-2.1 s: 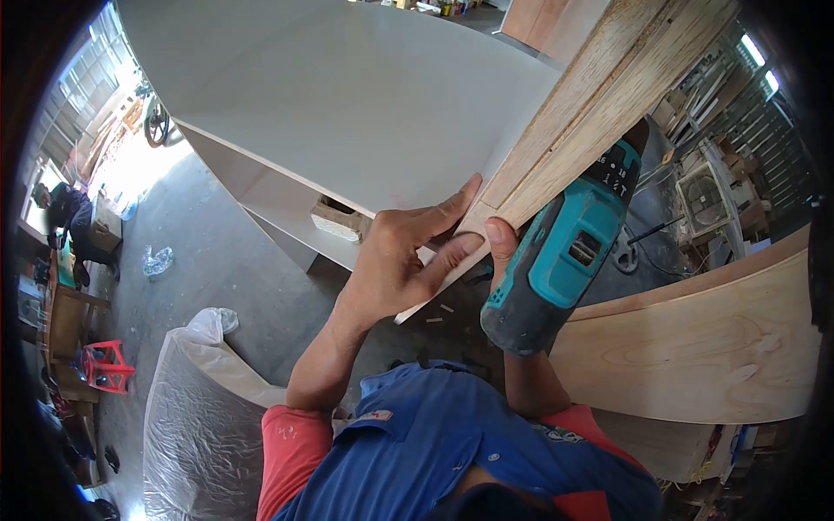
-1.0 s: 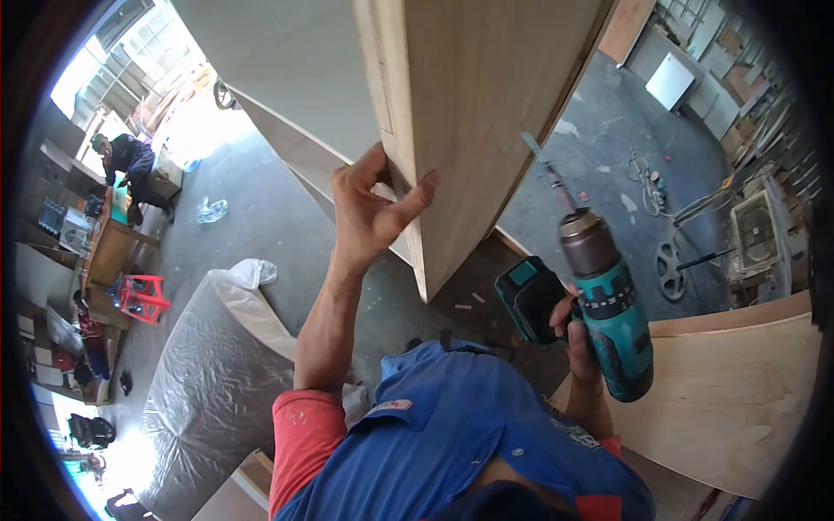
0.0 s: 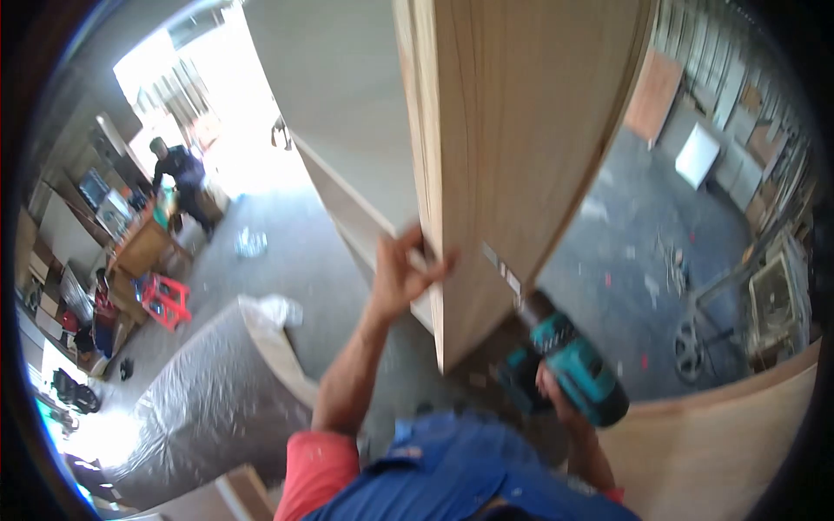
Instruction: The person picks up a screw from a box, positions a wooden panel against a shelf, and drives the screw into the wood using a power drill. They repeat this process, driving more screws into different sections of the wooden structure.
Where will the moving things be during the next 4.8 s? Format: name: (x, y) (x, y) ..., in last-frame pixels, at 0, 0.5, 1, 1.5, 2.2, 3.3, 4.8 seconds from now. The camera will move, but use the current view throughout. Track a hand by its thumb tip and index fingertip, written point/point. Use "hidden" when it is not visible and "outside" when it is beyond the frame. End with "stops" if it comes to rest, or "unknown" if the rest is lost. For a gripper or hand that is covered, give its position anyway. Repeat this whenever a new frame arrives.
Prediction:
teal cordless drill: (567, 365) (586, 338) (562, 207) (518, 180) (525, 165) (503, 163) (498, 159)
metal screw: (489, 253) (510, 219) (609, 35) (574, 11) (582, 27) (571, 24) (573, 25)
left hand: (454, 251)/(447, 236) (457, 249)/(448, 228) (460, 249)/(450, 228) (446, 247)/(456, 202) outside outside outside
right hand: (543, 376)/(543, 370) (558, 344)/(552, 347) (474, 209)/(528, 193) (455, 179)/(511, 170) (458, 181)/(519, 162) (459, 177)/(518, 155) (472, 177)/(519, 149)

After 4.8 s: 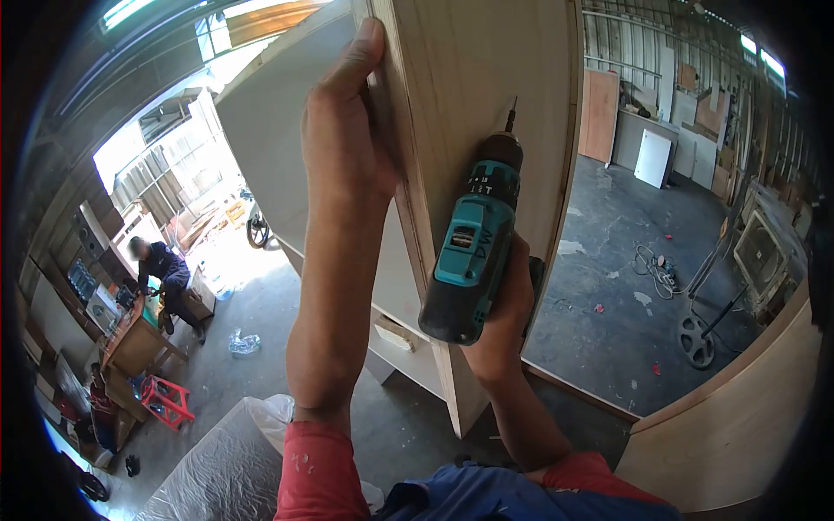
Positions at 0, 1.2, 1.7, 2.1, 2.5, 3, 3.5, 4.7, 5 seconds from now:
teal cordless drill: (474, 241) (553, 261) (691, 97) (689, 87) (692, 84) (700, 66) (696, 54) (688, 51) (689, 50)
metal screw: (515, 103) (551, 90) outside outside outside stops
left hand: (370, 23)/(393, 18) (421, 29)/(412, 39) (418, 27)/(411, 37) (419, 32)/(411, 39) (422, 30)/(412, 38) (417, 33)/(411, 40) (421, 30)/(414, 39) (346, 18)/(398, 31) (359, 16)/(402, 15)
right hand: (455, 262)/(490, 229) (525, 270)/(541, 244) (680, 127)/(639, 96) (670, 108)/(634, 83) (674, 103)/(637, 78) (672, 93)/(655, 95) (671, 93)/(654, 92) (664, 79)/(648, 83) (662, 73)/(649, 78)

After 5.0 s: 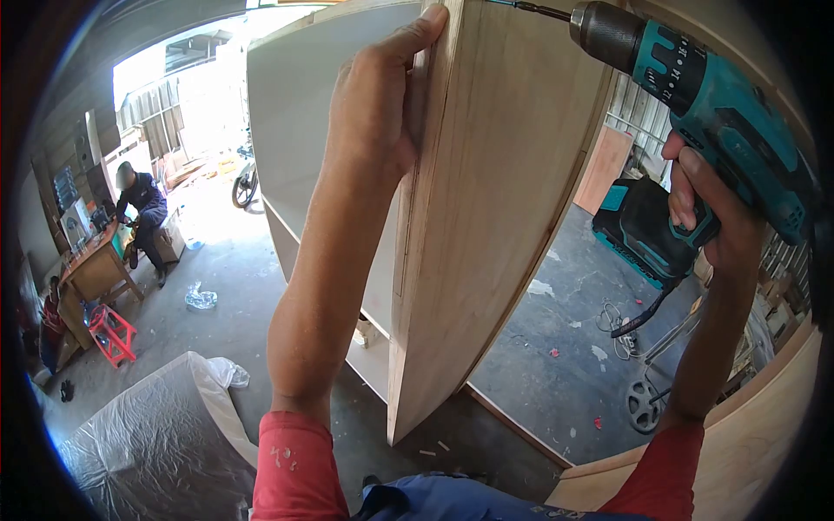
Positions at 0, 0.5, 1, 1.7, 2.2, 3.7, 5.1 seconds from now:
teal cordless drill: (714, 130) (716, 126) (712, 120) (709, 116) (705, 108) (686, 103) (439, 517)
left hand: (431, 8)/(466, 21) (425, 12)/(457, 41) (430, 7)/(463, 30) (420, 7)/(459, 43) (486, 39)/(487, 40) (482, 46)/(467, 40) (379, 299)/(381, 290)
right hand: (683, 144)/(670, 145) (685, 149)/(670, 150) (679, 139)/(675, 149) (677, 132)/(662, 136) (670, 133)/(666, 129) (661, 118)/(646, 111) (432, 519)/outside

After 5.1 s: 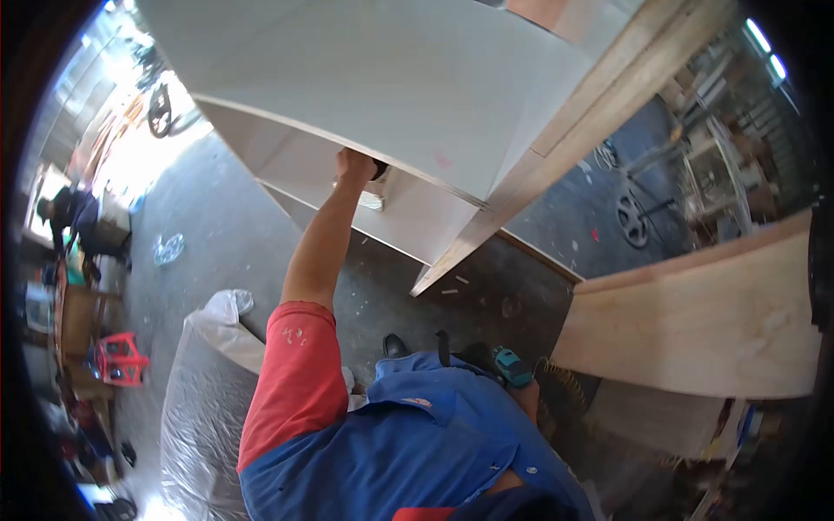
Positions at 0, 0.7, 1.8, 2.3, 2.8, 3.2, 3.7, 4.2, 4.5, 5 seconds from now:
teal cordless drill: (511, 367) (492, 385) (506, 357) (549, 341) (558, 338) (546, 332) (508, 306) (503, 298) (509, 298) (512, 300)
metal screw: hidden hidden (436, 292) (464, 292) (490, 292) (509, 292) (458, 260) (454, 259) (452, 260) (443, 261)
left hand: (370, 149)/(368, 138) (369, 149)/(370, 146) (432, 292)/(434, 286) (482, 297)/(486, 297) (511, 306)/(511, 305) (509, 289)/(517, 288) (463, 258)/(463, 253) (457, 256)/(459, 251) (449, 254)/(453, 250) (447, 259)/(451, 257)
right hand: (507, 372)/(515, 372) (494, 397)/(498, 395) (498, 371)/(506, 355) (545, 351)/(547, 337) (555, 350)/(558, 339) (541, 345)/(543, 335) (500, 323)/(495, 311) (500, 317)/(493, 307) (503, 308)/(499, 302) (503, 310)/(506, 301)

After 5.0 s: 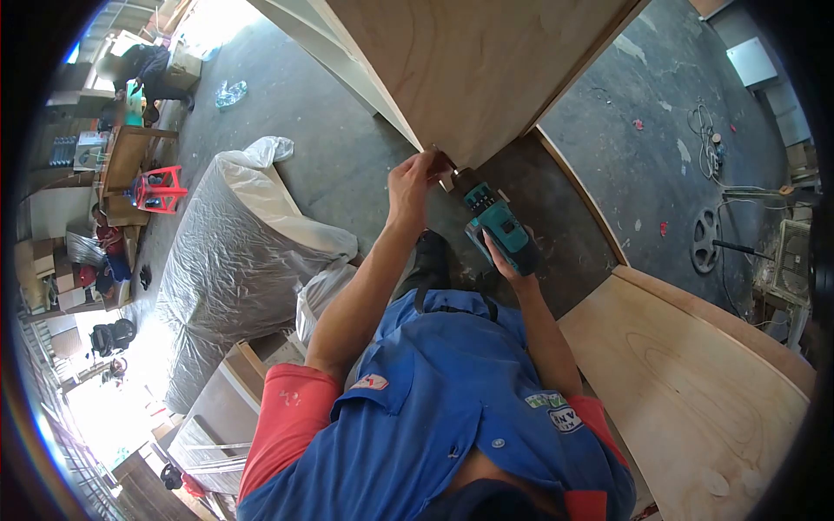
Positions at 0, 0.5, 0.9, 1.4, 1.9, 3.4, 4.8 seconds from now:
teal cordless drill: (499, 228) (504, 229) (512, 230) (496, 225) (492, 219) (526, 311) (650, 214)
left hand: (428, 146)/(440, 146) (414, 141)/(420, 135) (431, 142)/(427, 118) (431, 133)/(425, 121) (431, 132)/(424, 122) (434, 147)/(429, 140) (458, 52)/(407, 70)
right hand: (484, 234)/(488, 225) (496, 232)/(492, 221) (500, 234)/(504, 221) (494, 227)/(496, 212) (490, 225)/(493, 207) (526, 321)/(534, 317) (650, 210)/(648, 217)

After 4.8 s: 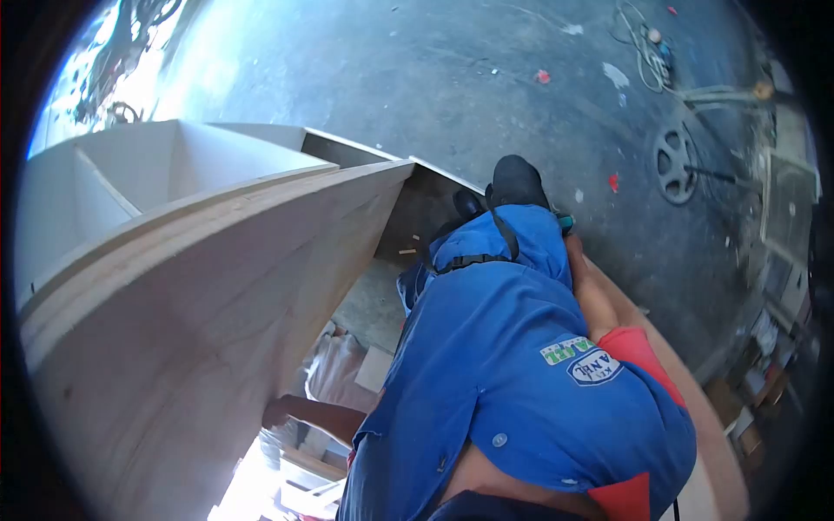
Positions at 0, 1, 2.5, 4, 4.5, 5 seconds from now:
teal cordless drill: (564, 224) outside (64, 254) (64, 254) hidden hidden
left hand: (242, 404)/(238, 402) (134, 251)/(160, 363) (222, 215)/(261, 319) (569, 211)/(572, 241) unknown
right hand: (556, 230)/(560, 231) outside unknown

